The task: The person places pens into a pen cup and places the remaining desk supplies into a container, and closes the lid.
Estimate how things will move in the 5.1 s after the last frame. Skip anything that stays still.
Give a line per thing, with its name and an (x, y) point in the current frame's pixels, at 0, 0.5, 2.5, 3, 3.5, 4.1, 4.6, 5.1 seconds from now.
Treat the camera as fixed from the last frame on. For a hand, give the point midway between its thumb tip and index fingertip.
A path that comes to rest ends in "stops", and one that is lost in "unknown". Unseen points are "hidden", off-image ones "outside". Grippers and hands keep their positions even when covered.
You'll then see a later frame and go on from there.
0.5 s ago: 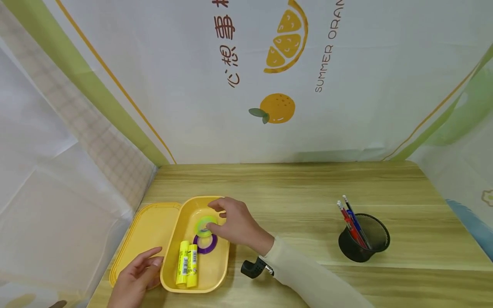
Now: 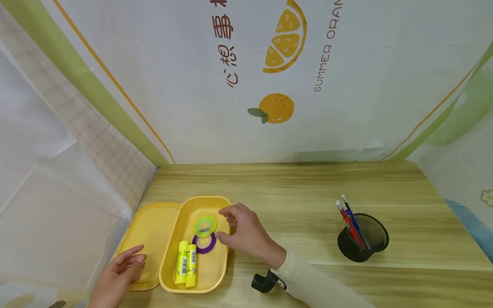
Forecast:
left hand: (141, 252) (124, 253) unknown
right hand: (214, 226) (219, 238) (219, 243) (219, 242) (219, 242) (220, 236) (212, 232) (192, 234)

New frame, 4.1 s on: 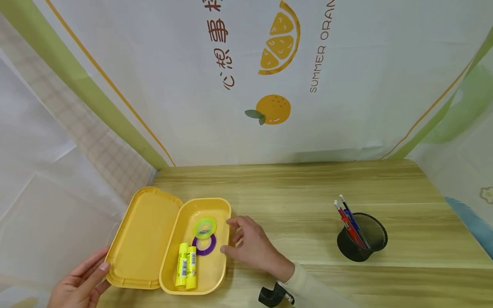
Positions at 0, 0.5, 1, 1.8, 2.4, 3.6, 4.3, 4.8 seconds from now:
yellow plastic container lid: (144, 239) (144, 235) (149, 235) (181, 226) (186, 228) (188, 233) (193, 240) (196, 242)
left hand: (104, 256) (102, 254) (115, 252) (168, 256) (185, 257) (156, 241) (161, 245) (164, 246)
right hand: (219, 237) (210, 233) (191, 235) (184, 230) (186, 232) (204, 234) (215, 240) (218, 242)

